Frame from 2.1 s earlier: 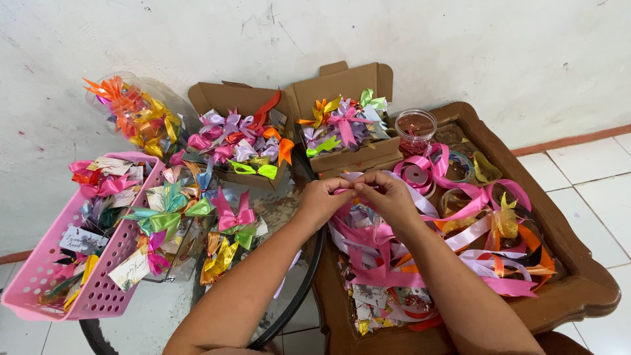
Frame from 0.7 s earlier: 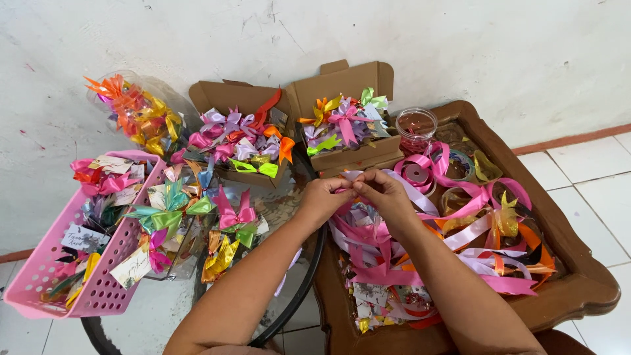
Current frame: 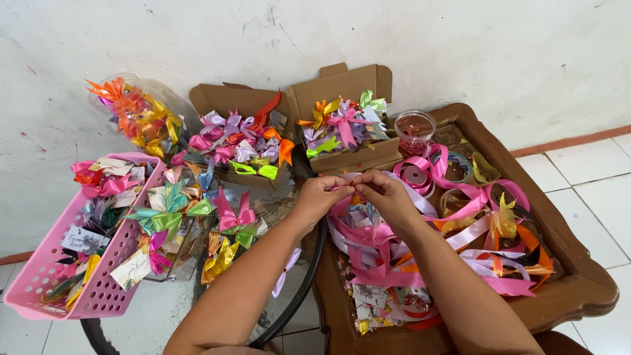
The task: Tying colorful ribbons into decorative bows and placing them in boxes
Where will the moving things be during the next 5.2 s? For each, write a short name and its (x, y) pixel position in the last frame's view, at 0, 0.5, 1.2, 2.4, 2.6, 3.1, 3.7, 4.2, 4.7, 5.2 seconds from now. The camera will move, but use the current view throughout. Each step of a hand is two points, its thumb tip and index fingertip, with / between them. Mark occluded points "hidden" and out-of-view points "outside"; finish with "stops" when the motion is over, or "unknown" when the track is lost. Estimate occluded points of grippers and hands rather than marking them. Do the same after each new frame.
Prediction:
left hand: (353, 191)/(352, 188) (344, 190)/(350, 189) (347, 189)/(352, 187) (345, 186)/(352, 184) (346, 186)/(352, 183) (349, 188)/(353, 185) (353, 189)/(353, 180) (354, 186)/(353, 176) (357, 191)/(357, 190) (335, 169)/(347, 173)
right hand: (354, 188)/(353, 183) (354, 189)/(354, 182) (353, 195)/(352, 187) (352, 193)/(355, 180) (352, 192)/(354, 181) (353, 190)/(355, 181) (354, 188)/(354, 181) (362, 178)/(363, 165) (359, 180)/(356, 173) (355, 182)/(356, 169)

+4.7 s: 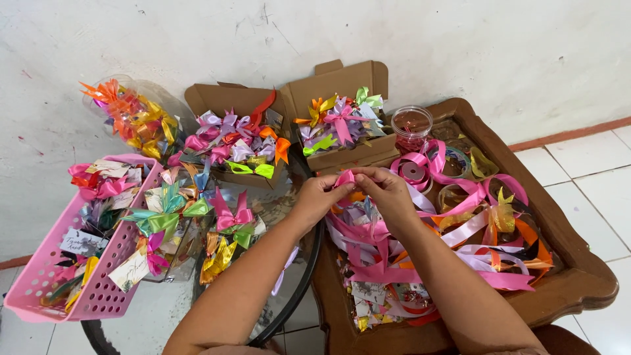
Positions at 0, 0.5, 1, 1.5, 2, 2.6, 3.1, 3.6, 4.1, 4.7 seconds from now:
left hand: (354, 188)/(354, 187) (331, 167)/(343, 171) (349, 181)/(350, 175) (330, 169)/(336, 171) (337, 170)/(340, 173) (334, 173)/(335, 171) (347, 180)/(342, 168) (352, 190)/(350, 182) (350, 193)/(348, 170) (347, 193)/(343, 180)
right hand: (355, 177)/(352, 171) (352, 179)/(351, 167) (350, 181)/(351, 168) (348, 184)/(347, 172) (335, 198)/(340, 200) (349, 186)/(350, 188) (355, 182)/(356, 164) (349, 189)/(347, 168) (345, 192)/(345, 176) (349, 186)/(351, 181)

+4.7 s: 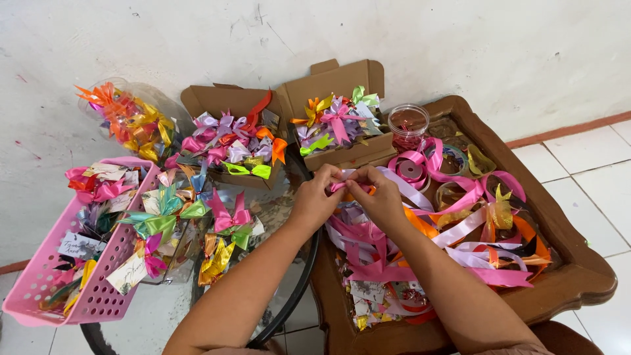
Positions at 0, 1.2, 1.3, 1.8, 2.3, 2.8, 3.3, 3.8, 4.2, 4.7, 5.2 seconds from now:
pink satin ribbon bow: (340, 185) (344, 185) (344, 185) (349, 180) (346, 169) (351, 170) (345, 167) (333, 169) (341, 174) (340, 178) (350, 168)
left hand: (344, 191)/(340, 179) (342, 193)/(345, 188) (343, 192)/(344, 188) (347, 192)/(347, 189) (336, 175)/(339, 174) (343, 183)/(343, 175) (340, 181)/(339, 178) (335, 173)/(331, 178) (344, 181)/(346, 183) (341, 181)/(345, 179) (341, 186)/(342, 174)
right hand: (346, 185)/(348, 180) (348, 186)/(343, 175) (347, 187)/(343, 176) (354, 179)/(354, 164) (361, 171)/(361, 167) (347, 182)/(353, 182) (346, 188)/(340, 181) (337, 198)/(333, 180) (353, 179)/(359, 148) (341, 188)/(343, 163) (351, 181)/(355, 163)

